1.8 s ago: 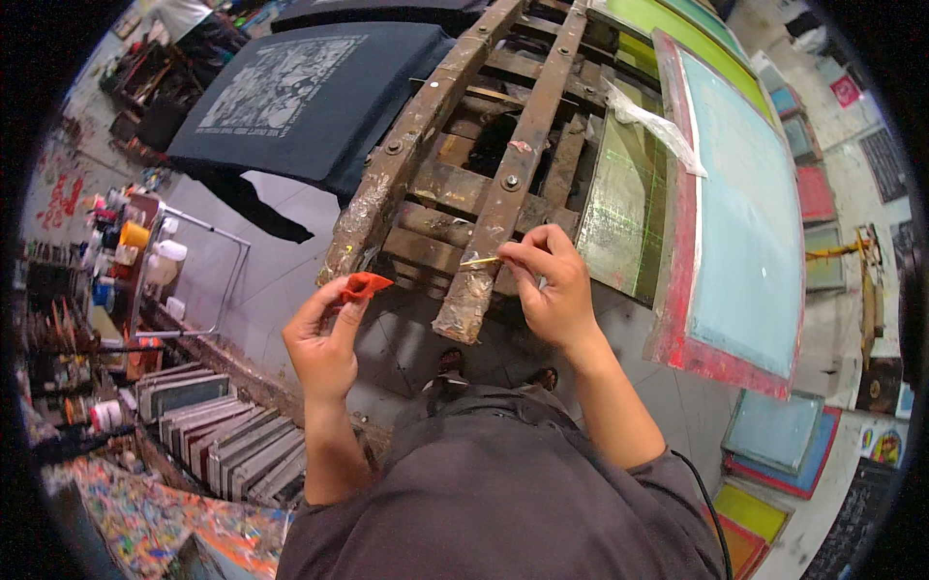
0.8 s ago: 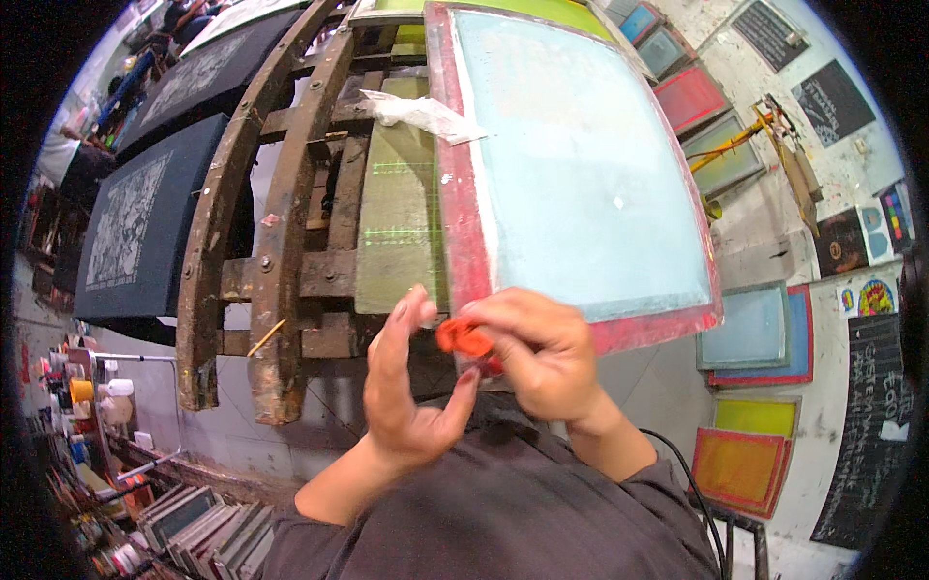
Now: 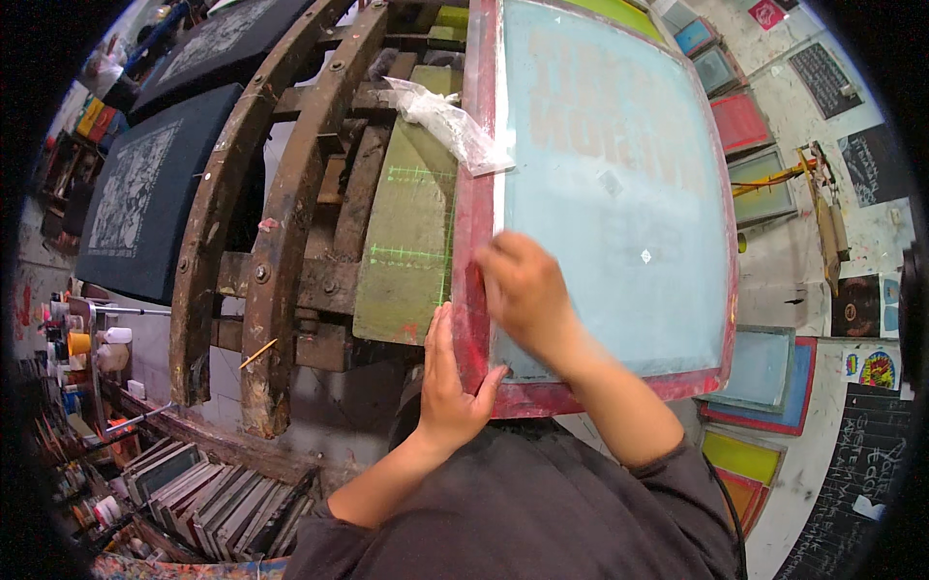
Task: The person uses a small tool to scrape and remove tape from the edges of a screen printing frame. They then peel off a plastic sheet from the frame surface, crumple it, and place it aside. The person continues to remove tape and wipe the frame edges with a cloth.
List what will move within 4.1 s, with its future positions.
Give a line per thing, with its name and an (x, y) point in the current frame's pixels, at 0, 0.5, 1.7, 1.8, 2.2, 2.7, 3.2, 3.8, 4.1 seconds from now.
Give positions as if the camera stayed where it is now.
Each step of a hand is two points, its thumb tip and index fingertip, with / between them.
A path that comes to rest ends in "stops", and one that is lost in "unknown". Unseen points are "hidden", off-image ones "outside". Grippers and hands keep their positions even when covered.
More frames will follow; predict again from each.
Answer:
small red-orange cloth: (479, 310) (492, 269) (495, 173) (498, 157) (487, 184) (433, 182) (253, 314) stops
red screen printing frame with light blue mesh: (610, 203) (610, 203) (610, 203) (610, 203) (610, 203) (610, 203) (610, 203) (604, 179) (636, 209)
right hand: (494, 266)/(483, 253) (502, 288)/(490, 281) (504, 168)/(494, 164) (507, 159)/(495, 153) (503, 179)/(486, 173) (443, 186)/(430, 175) (277, 312)/(254, 300) (699, 205)/(716, 176) (748, 284)/(748, 285)

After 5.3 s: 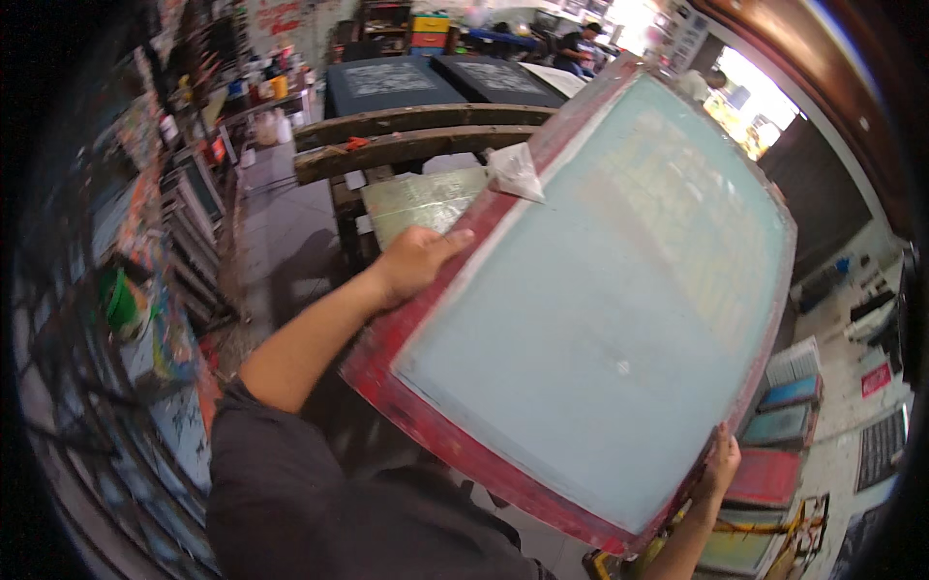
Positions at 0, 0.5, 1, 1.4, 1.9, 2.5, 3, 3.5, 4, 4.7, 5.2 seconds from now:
red screen printing frame with light blue mesh: (610, 297) (594, 422) (570, 414) (567, 398) (572, 374) (561, 382) (537, 365) (542, 346) (539, 331) (535, 306) (535, 306)
left hand: (468, 242)/(458, 273) (472, 523)/(472, 529) (473, 508)/(477, 523) (473, 456)/(440, 459) (497, 430)/(458, 429) (483, 462)/(451, 445) (456, 457)/(438, 442) (477, 432)/(437, 415) (423, 450)/(420, 440) (279, 470)/(295, 471) (285, 374)/(297, 382)
right hand: (721, 427)/(710, 433) (700, 409)/(701, 400) (669, 375)/(681, 354) (698, 435)/(715, 405) (663, 465)/(681, 443) (641, 478)/(642, 473) (616, 473)/(622, 462) (629, 445)/(632, 442) (636, 436)/(626, 432) (562, 477)/(546, 479) (469, 418)/(461, 423)

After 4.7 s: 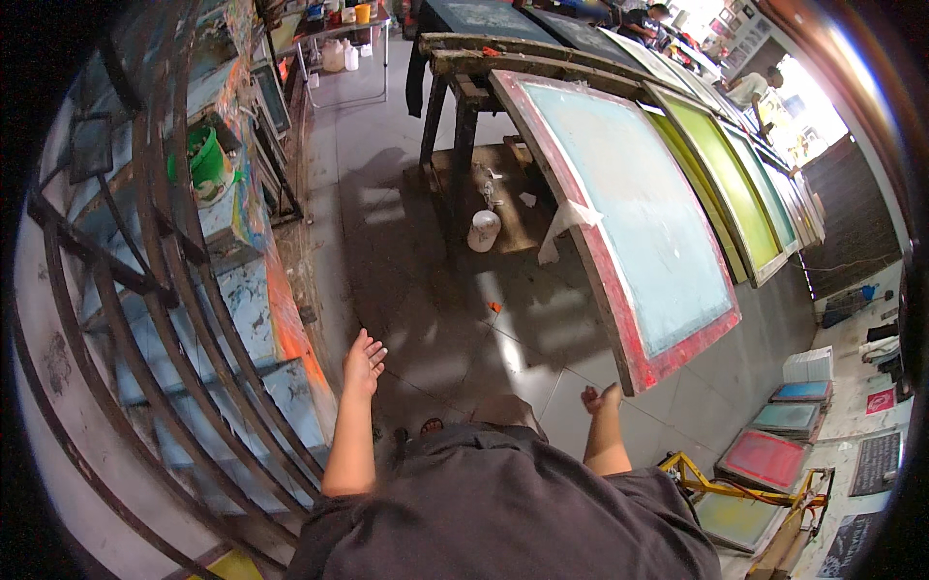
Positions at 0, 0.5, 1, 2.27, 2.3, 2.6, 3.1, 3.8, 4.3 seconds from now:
crumpled white plastic wad: (586, 89) (586, 89) (586, 89) (579, 106) (583, 104) (598, 55) (495, 17) (479, 15) (471, 14)
left hand: (365, 326)/(375, 335) (393, 228)/(398, 242) (490, 66)/(493, 57) (592, 101)/(591, 100) (596, 97)/(595, 96) (598, 42)/(599, 46) (496, 11)/(499, 12) (479, 30)/(492, 36) (449, 18)/(460, 12)
right hand: (621, 380)/(603, 383) (541, 313)/(532, 318) (517, 226)/(513, 233) (495, 240)/(494, 248) (496, 240)/(495, 249) (489, 206)/(494, 213) (495, 16)/(535, 25) (515, 19)/(493, 32) (467, 12)/(489, 10)

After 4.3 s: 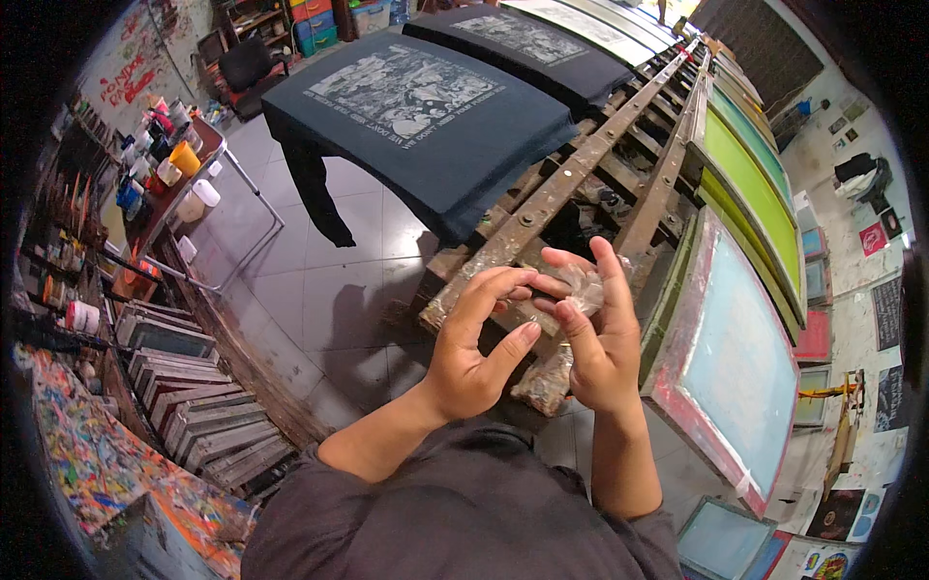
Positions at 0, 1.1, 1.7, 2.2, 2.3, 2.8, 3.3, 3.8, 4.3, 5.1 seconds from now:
small red-orange cloth: (604, 317) (604, 317) (604, 317) (604, 317) (604, 317) (604, 317) (609, 314) (740, 502) (773, 496) (772, 483)
thin wooden stick tool: (583, 344) (583, 344) (583, 344) (574, 345) (573, 345) (579, 344) (684, 425) (745, 477) (779, 490) hidden
red screen printing frame with light blue mesh: (737, 362) (737, 362) (737, 362) (737, 362) (737, 362) (737, 362) (737, 362) (737, 362) (737, 362) (742, 397)
crumpled white plastic wad: (576, 287) (413, 140) (440, 171) stops
left hand: (537, 333)/(537, 278) (405, 145)/(409, 138) (424, 166)/(420, 156) (488, 268)/(508, 238) (497, 288)/(514, 256) (575, 319)/(590, 294) (593, 317)/(610, 307) (728, 499)/(747, 490) (695, 494)/(693, 470) (723, 473)/(719, 471)
right hand: (576, 296)/(598, 238) (712, 328)/(709, 262) (705, 349)/(703, 316) (596, 357)/(600, 339) (595, 358)/(595, 342) (598, 357)/(602, 351) (697, 416)/(700, 406) (742, 498)/(747, 488) (772, 498)/(774, 491) (767, 483)/(766, 482)

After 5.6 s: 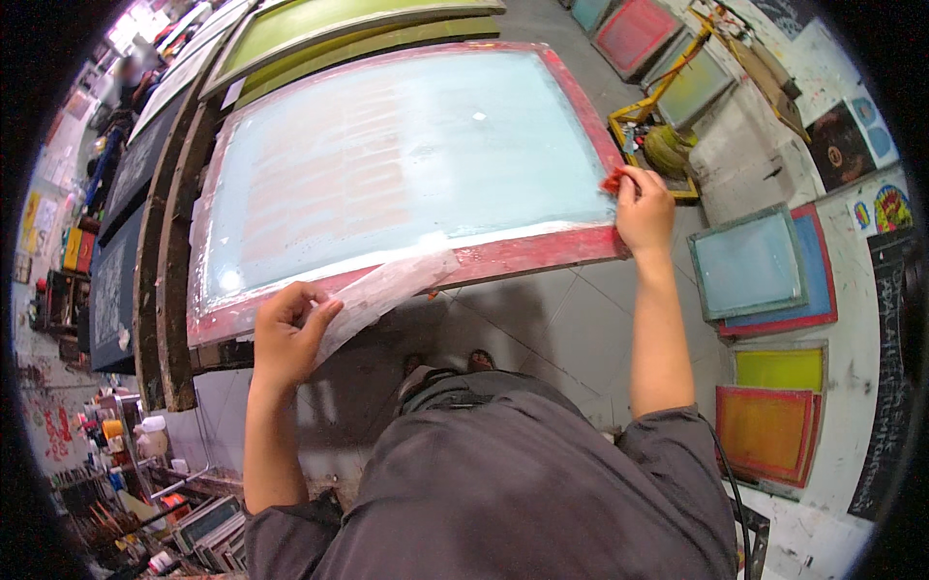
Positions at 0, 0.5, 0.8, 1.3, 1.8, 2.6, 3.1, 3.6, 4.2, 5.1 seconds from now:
small red-orange cloth: (614, 181) (542, 186) stops
red screen printing frame with light blue mesh: (399, 167) (395, 173) (390, 174) (380, 178) (377, 171) (391, 175) (394, 174) (395, 182) (396, 172) (402, 172)
long translucent tape strip: (385, 290) (385, 286) (387, 277) (378, 277) (291, 292) (201, 325) (179, 337) (178, 338) (173, 340) (184, 345)
left hand: (333, 303)/(322, 308) (331, 289)/(313, 303) (329, 279)/(302, 294) (306, 275)/(285, 283) (207, 308)/(196, 314) (126, 357)/(120, 366) (99, 383)/(95, 391) (97, 384)/(93, 391) (95, 394)/(92, 397) (102, 481)/(109, 477)
right hand: (622, 180)/(618, 172) (609, 169)/(631, 182) (609, 166)/(629, 181) (619, 168)/(639, 186) (625, 167)/(641, 187) (642, 169)/(652, 185) (642, 167)/(650, 185) (641, 167)/(650, 181) (638, 166)/(648, 182) (637, 155)/(640, 172)

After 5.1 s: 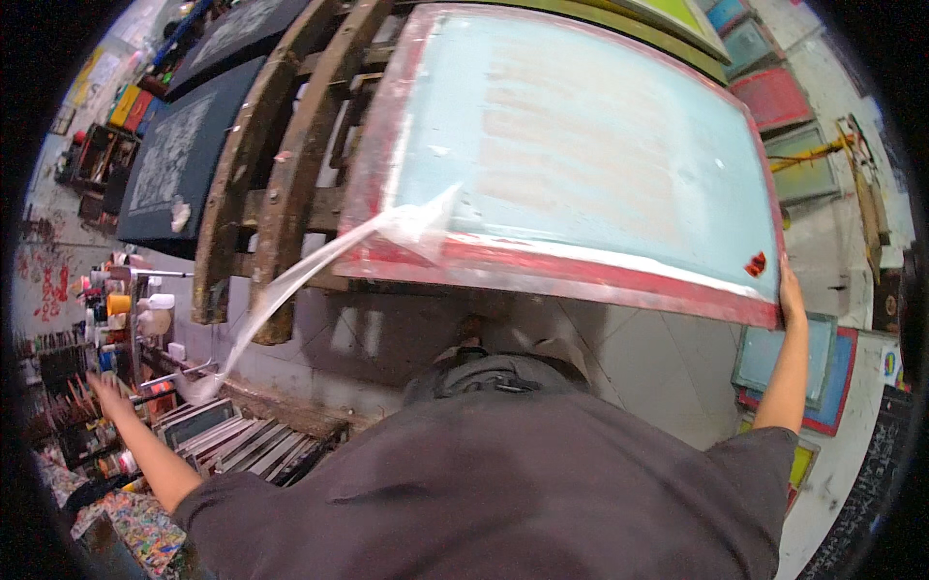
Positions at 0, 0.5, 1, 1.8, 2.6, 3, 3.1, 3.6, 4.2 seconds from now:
long translucent tape strip: (312, 264) (312, 264) (312, 264) (430, 247) (420, 252) (417, 261) (415, 262) (408, 271) (394, 275)
left hand: (99, 374)/(108, 368) (297, 409)/(307, 409) (353, 443)/(341, 434) (451, 200)/(425, 195) (448, 205)/(428, 206) (446, 209)/(435, 214) (445, 210)/(433, 217) (436, 213)/(429, 220) (421, 216)/(414, 224)
right hand: (786, 252)/(775, 260) (777, 256)/(786, 241) (757, 248)/(769, 211) (516, 182)/(503, 142) (441, 112)/(437, 83) (426, 125)/(433, 79) (427, 124)/(433, 79) unknown

